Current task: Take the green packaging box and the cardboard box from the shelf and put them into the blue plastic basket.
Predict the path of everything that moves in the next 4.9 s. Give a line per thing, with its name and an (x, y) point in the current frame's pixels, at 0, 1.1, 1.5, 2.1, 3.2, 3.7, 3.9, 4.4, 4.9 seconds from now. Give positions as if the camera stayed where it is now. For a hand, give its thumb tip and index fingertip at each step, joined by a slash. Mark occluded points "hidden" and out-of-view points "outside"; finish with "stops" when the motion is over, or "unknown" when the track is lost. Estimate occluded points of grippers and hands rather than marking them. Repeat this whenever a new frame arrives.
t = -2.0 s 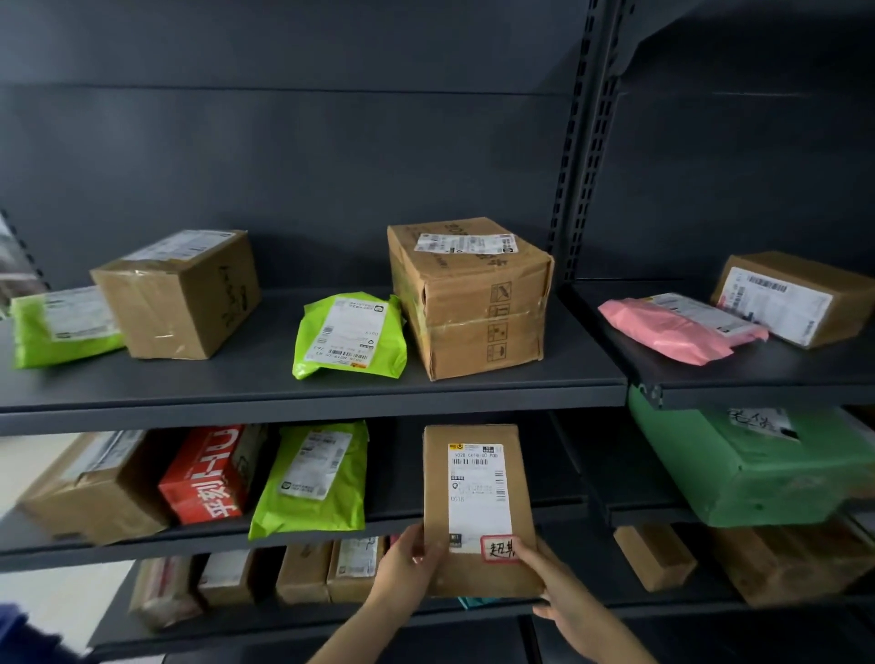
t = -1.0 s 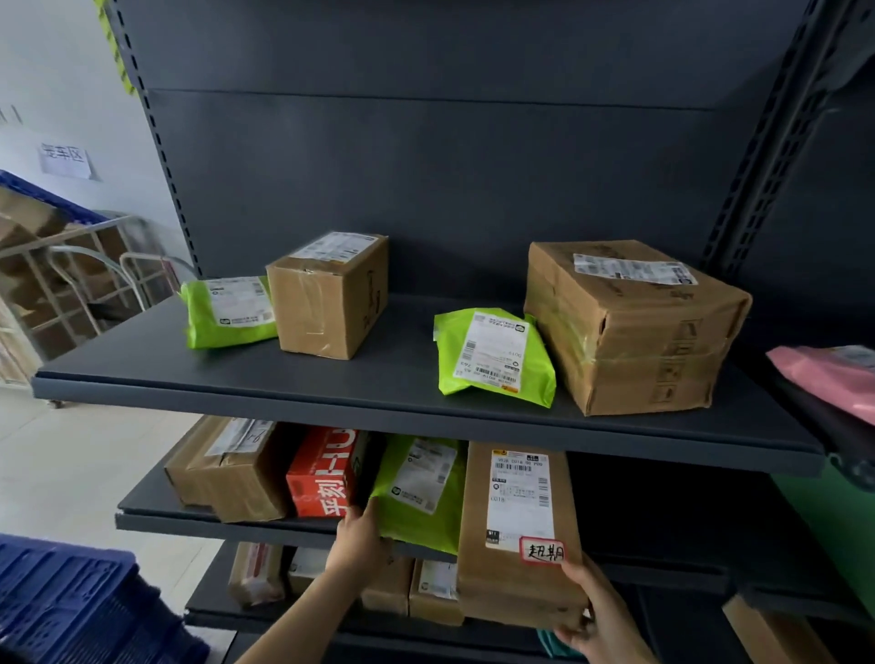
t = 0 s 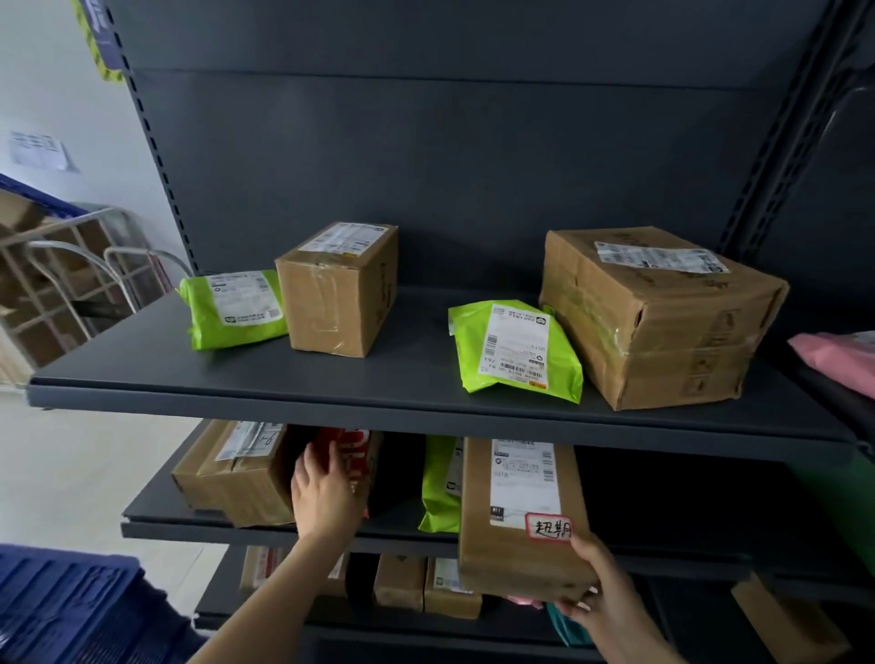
flat cardboard box with red-bordered sticker: (525, 515) (497, 515) (504, 520) (462, 579) hidden hidden outside outside outside
red box with white label: (342, 459) (394, 499) (399, 516) (331, 612) hidden hidden hidden outside outside
left hand: (362, 473)/(327, 438) (375, 530)/(379, 520) (387, 559)/(375, 539) outside/(311, 662) unknown
right hand: (566, 545)/(556, 523) (538, 547)/(535, 537) (549, 558)/(538, 539) (516, 609)/(500, 575) outside outside outside outside outside

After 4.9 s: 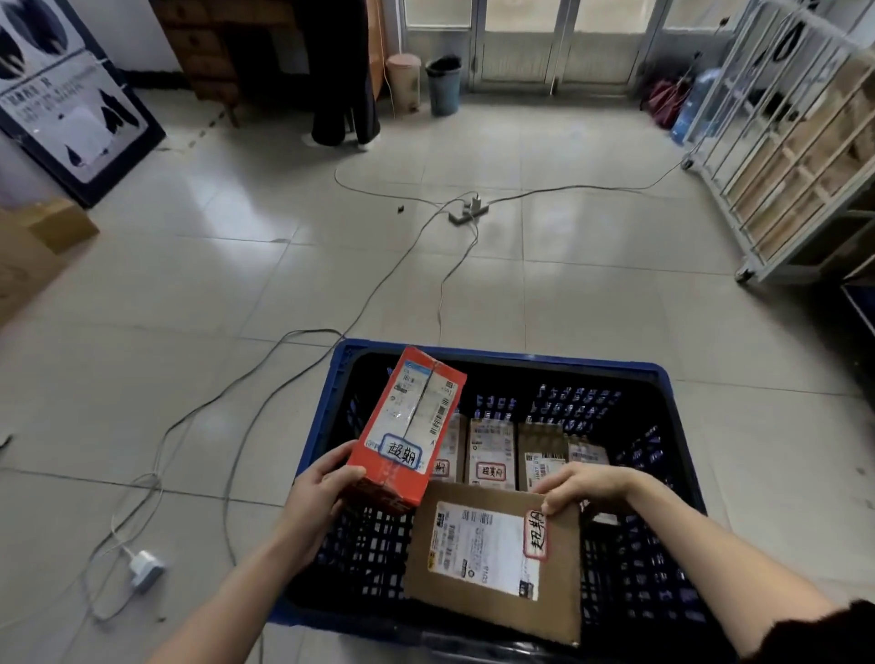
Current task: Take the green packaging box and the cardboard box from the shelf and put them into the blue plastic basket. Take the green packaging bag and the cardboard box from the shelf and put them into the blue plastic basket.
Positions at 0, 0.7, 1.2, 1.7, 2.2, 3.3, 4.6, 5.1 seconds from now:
flat cardboard box with red-bordered sticker: (495, 559) (457, 570) (436, 560) (431, 579) (431, 579) (431, 579) hidden hidden
red box with white label: (407, 427) (421, 443) (414, 455) (452, 479) (447, 541) (449, 580) hidden hidden
left hand: (365, 469)/(365, 441) (383, 483)/(382, 456) (380, 491)/(378, 468) (397, 463)/(389, 447) (390, 509)/(387, 482) (498, 540)/(515, 483) unknown
right hand: (540, 517)/(521, 508) (501, 521)/(486, 507) (484, 512)/(481, 493) (503, 462)/(500, 459) (496, 544)/(512, 516) (615, 643)/(662, 580) unknown

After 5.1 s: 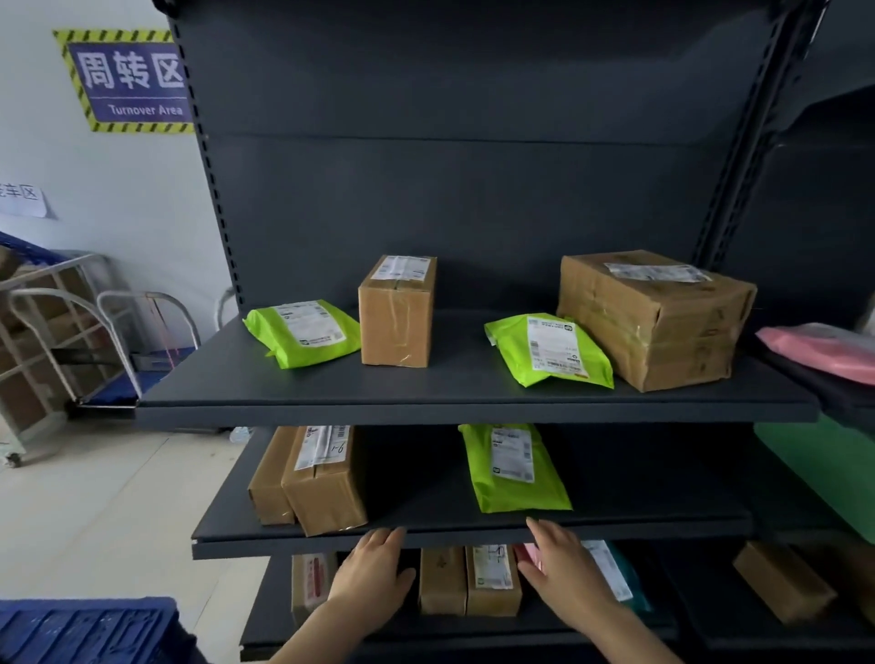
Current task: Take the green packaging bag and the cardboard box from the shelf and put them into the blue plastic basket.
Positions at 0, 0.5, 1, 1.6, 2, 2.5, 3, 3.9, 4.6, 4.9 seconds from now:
lime green mailer bag: (513, 467) (517, 471) (525, 480) (534, 482) stops
tall taped cardboard box: (325, 478) (325, 478) (325, 478) (325, 478) (325, 478) (323, 479) (394, 488) (408, 475) (439, 493) (433, 474)
small cardboard box with red-bordered sticker: (273, 475) (273, 475) (273, 475) (273, 475) (273, 475) (273, 475) (273, 475) (279, 461) (354, 502) (337, 507)
left hand: (415, 559)/(407, 514) (485, 508)/(492, 473) (496, 542)/(516, 512) (513, 528)/(528, 497) (419, 559)/(414, 513) (290, 488)/(279, 458) (362, 511)/(375, 475) (298, 475)/(276, 461) (344, 526)/(331, 508) (323, 530)/(311, 515)
right hand: (516, 553)/(524, 506) (557, 527)/(566, 495) (584, 533)/(588, 500) (613, 550)/(611, 512) (509, 518)/(506, 482) (354, 490)/(365, 453) (402, 507)/(406, 463) (367, 498)/(407, 458) (406, 560)/(442, 501) (400, 486)/(432, 443)

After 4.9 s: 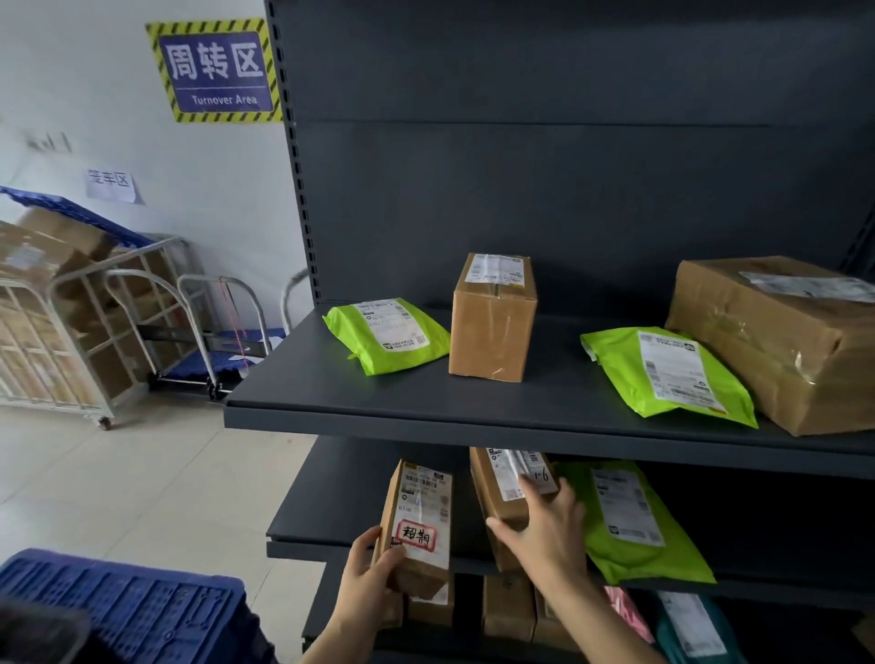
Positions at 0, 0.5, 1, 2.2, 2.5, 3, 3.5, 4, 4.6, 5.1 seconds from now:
tall taped cardboard box: (517, 498) (511, 489) (497, 474) stops
small cardboard box with red-bordered sticker: (417, 527) (395, 530) (404, 602) outside (299, 640) (300, 624) (292, 629) (299, 626) (302, 635) outside
small cardboard box with blue-bordered sticker: (376, 597) (376, 597) (376, 597) (376, 597) (376, 597) (365, 585) (358, 591) (357, 605) (355, 630) (345, 652)
left hand: (404, 553)/(389, 532) (381, 564)/(369, 546) (391, 648)/(377, 624) outside outside/(288, 660) (288, 658)/(286, 638) (283, 658)/(279, 639) (290, 652)/(287, 634) outside/(286, 642) outside
right hand: (487, 513)/(521, 467) (497, 557)/(529, 513) outside/(547, 634) outside/(405, 631) (368, 626)/(389, 585) (348, 609)/(372, 568) (340, 663)/(339, 628) (371, 601)/(378, 587) (361, 641)/(365, 616) outside/(363, 634)

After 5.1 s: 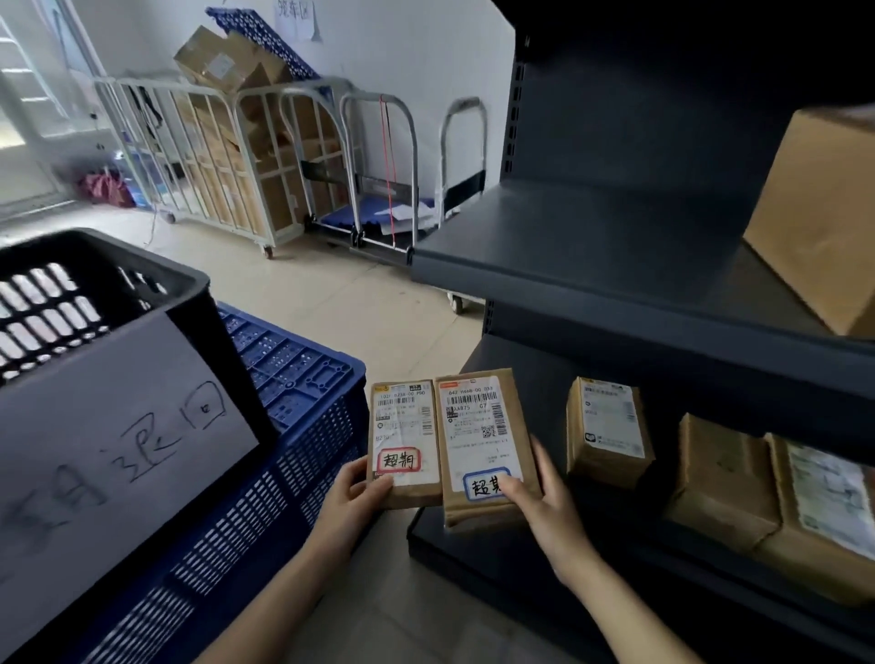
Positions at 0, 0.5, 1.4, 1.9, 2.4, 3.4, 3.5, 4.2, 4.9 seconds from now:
small cardboard box with red-bordered sticker: (405, 442) (247, 426) hidden hidden outside outside outside outside outside
small cardboard box with blue-bordered sticker: (485, 446) (408, 408) hidden outside outside outside outside outside outside
left hand: (398, 480)/(387, 460) (151, 519)/(197, 438) unknown
right hand: (495, 476)/(515, 434) (414, 484)/(470, 377) unknown

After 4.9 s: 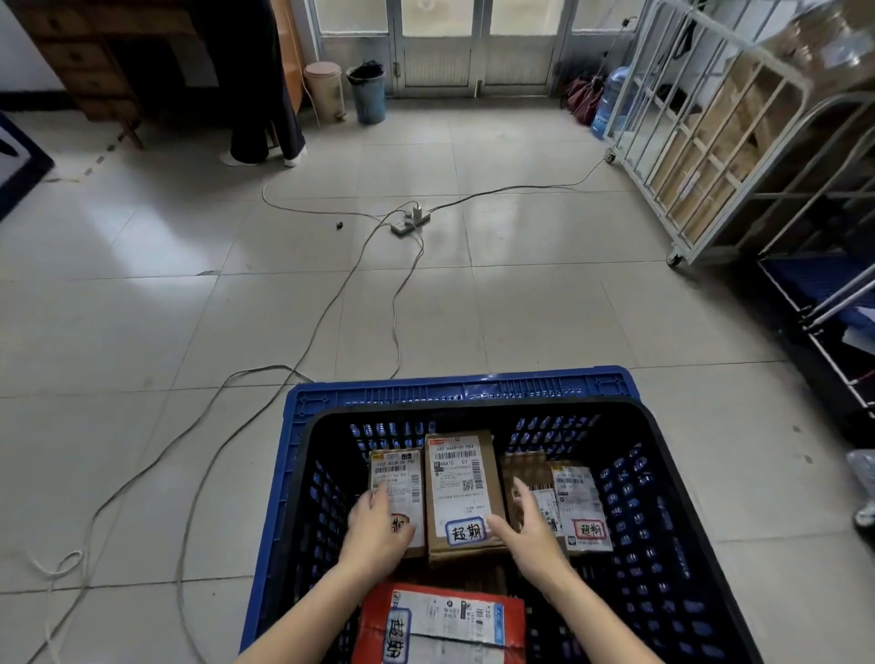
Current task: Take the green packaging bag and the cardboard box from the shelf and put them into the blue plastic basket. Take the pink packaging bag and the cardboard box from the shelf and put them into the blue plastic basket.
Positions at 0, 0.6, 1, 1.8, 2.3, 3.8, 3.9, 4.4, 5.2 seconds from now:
left hand: (412, 518)/(380, 474) (481, 591)/(492, 526) outside unknown
right hand: (484, 514)/(511, 472) (579, 647)/(612, 572) outside unknown

